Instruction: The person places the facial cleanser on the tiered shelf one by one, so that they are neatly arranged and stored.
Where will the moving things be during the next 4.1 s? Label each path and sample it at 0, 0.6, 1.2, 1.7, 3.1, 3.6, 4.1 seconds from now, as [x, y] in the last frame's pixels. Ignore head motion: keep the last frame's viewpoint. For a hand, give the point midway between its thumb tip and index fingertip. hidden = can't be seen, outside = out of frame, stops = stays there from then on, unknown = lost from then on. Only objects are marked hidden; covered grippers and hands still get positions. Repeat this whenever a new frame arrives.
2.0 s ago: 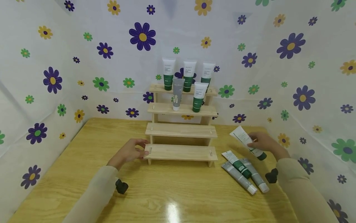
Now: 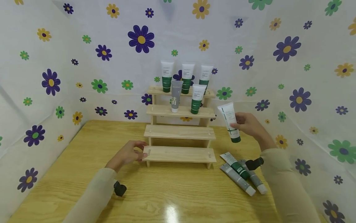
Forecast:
large white tube with green cap: [230, 123] [226, 119] [220, 115] [214, 113] [195, 114] [190, 114] [187, 116]
right hand: [229, 120] [225, 116] [219, 113] [214, 111] [196, 112] [191, 113] [188, 113]

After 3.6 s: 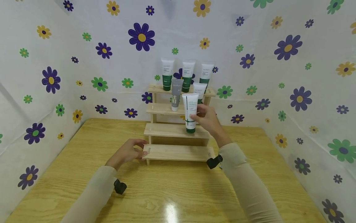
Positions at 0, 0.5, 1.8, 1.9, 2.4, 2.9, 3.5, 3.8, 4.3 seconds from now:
right hand: [191, 111] [188, 112] [186, 114] [186, 114] [187, 114] [190, 114] [214, 126] [222, 139] [231, 155]

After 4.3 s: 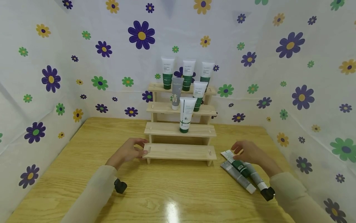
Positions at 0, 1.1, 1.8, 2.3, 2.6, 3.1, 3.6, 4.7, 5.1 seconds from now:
gray tube with white cap: [238, 177] [228, 172] [234, 167] [226, 157] [219, 149] [197, 143] [178, 140] [163, 140] [163, 140]
right hand: [232, 154] [225, 170] [224, 160] [219, 148] [215, 139] [197, 134] [180, 132] [165, 133] [165, 133]

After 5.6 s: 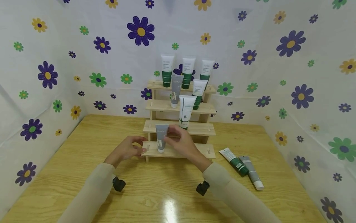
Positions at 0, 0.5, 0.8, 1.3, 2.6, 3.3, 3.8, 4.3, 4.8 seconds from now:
white and green tube: [235, 162] [235, 162] [235, 162] [235, 162] [233, 162] [233, 163] [232, 162] [231, 157] [225, 150]
right hand: [166, 133] [188, 130] [200, 131] [216, 135] [232, 157] [230, 157] [228, 156] [228, 154] [222, 146]

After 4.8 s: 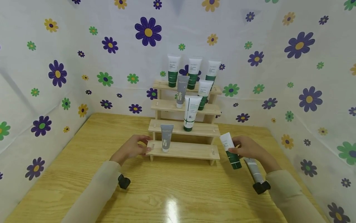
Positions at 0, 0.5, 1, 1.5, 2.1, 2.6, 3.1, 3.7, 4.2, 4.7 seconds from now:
white and green tube: [231, 151] [234, 150] [220, 145] [205, 140] [194, 140] [189, 139] stops
right hand: [227, 147] [229, 147] [218, 142] [205, 136] [196, 136] [190, 136] [189, 136] [189, 138] [189, 138] [210, 141]

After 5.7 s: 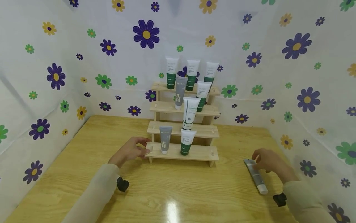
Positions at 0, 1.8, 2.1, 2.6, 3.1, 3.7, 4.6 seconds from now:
gray tube with white cap: [256, 176] hidden [255, 169] [244, 156] [225, 144] [209, 141] [206, 142]

